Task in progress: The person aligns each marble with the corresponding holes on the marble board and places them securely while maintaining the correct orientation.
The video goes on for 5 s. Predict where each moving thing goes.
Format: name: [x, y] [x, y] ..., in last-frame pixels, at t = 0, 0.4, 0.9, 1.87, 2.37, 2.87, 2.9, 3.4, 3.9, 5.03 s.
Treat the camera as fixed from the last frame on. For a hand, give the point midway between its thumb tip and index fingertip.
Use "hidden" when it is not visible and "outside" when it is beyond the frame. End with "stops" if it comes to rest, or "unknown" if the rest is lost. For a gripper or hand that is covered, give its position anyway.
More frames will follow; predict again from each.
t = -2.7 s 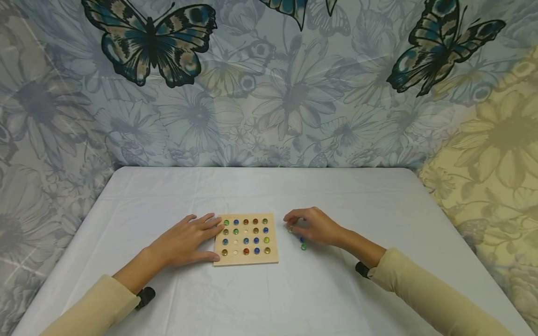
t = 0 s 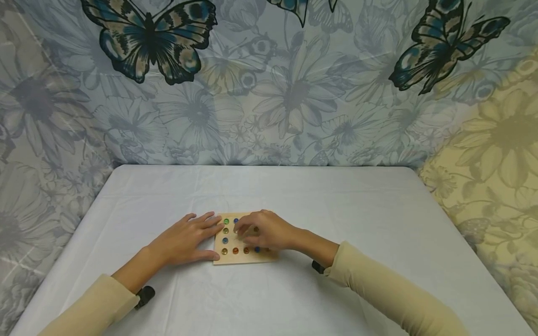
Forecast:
blue glass marble: [302, 239] [302, 239] [302, 239] [302, 239] [302, 238] [301, 236] [300, 235] [290, 230] [273, 229] [235, 239]
right hand: [245, 237] [268, 226] [294, 226] [308, 237] [307, 237] [306, 234] [306, 234] [296, 229] [278, 229] [239, 237]

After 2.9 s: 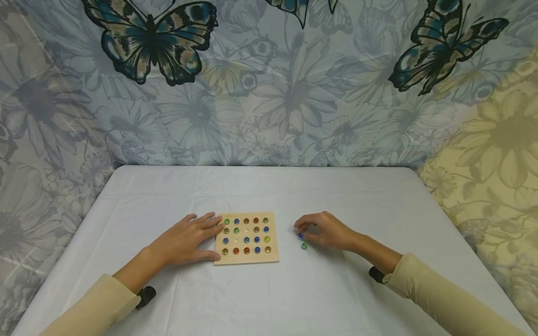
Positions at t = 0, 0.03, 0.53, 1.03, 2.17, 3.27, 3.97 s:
blue glass marble: [301, 236] [300, 235] [291, 230] [274, 229] [236, 239] stops
right hand: [306, 234] [306, 234] [296, 229] [278, 229] [239, 237] [262, 229] [293, 236]

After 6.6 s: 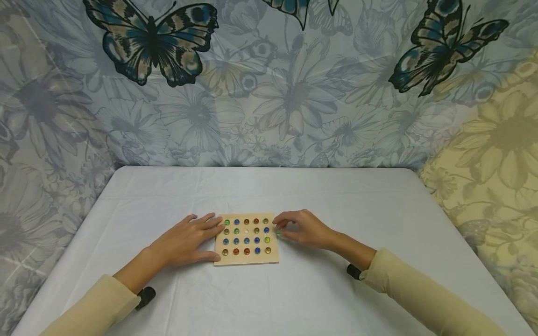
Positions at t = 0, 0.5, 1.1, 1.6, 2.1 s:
green glass marble: [279, 233] [265, 233] [250, 230] stops
right hand: [283, 231] [269, 230] [254, 228] [250, 229] [255, 225]

